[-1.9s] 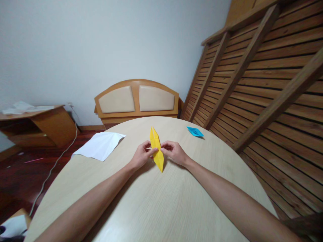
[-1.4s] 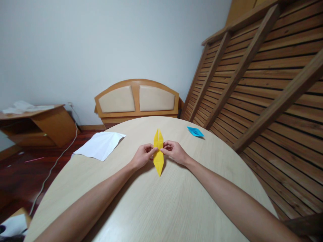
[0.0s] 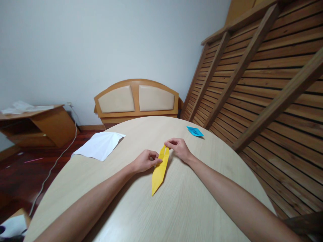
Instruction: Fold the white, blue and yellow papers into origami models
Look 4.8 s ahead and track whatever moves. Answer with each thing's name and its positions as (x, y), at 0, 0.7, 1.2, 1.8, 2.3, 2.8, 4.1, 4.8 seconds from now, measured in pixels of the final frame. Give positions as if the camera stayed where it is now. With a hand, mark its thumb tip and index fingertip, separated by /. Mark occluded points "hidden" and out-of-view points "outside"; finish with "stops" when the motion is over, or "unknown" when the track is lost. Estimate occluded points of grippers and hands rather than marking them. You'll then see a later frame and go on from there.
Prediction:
yellow origami paper: (160, 168) (160, 154) (159, 152) (160, 151) (161, 152) (161, 151) (158, 153) (159, 149)
left hand: (164, 161)/(160, 165) (157, 149)/(155, 143) (156, 148)/(158, 148) (154, 151)/(159, 146) (155, 153)/(159, 147) (156, 152)/(159, 148) (156, 147)/(152, 140) (158, 151)/(159, 145)
right hand: (164, 143)/(164, 145) (160, 149)/(162, 141) (161, 150)/(159, 148) stops

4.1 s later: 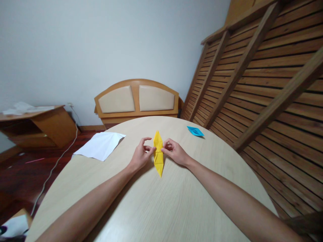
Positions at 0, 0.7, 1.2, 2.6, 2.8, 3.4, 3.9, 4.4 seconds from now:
yellow origami paper: (158, 153) (159, 149) (159, 149) (159, 147) (160, 148) (159, 143) (159, 142) (161, 141)
left hand: (156, 147)/(152, 140) (158, 150)/(159, 144) (156, 149)/(159, 147) (155, 146)/(155, 147) (156, 149)/(156, 148) (154, 146)/(155, 148) (157, 147)/(155, 148) (161, 151)/(162, 150)
right hand: (160, 150)/(164, 148) (161, 152)/(159, 145) (161, 149)/(158, 146) (164, 144)/(162, 144) (163, 145)/(162, 146) (168, 139)/(168, 134) (160, 148)/(162, 148) (163, 146)/(162, 146)

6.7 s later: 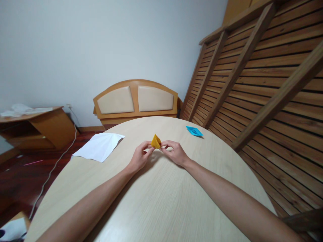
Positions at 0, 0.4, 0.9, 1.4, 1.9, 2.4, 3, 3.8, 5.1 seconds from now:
yellow origami paper: (156, 143) (158, 142) (158, 147) (158, 147) (158, 147) (158, 148) stops
right hand: (160, 149)/(158, 148) (160, 149)/(161, 139) (159, 149)/(159, 150) (160, 150)/(162, 144) (162, 148)/(161, 148) (163, 149)/(160, 150) (160, 151)/(162, 143) stops

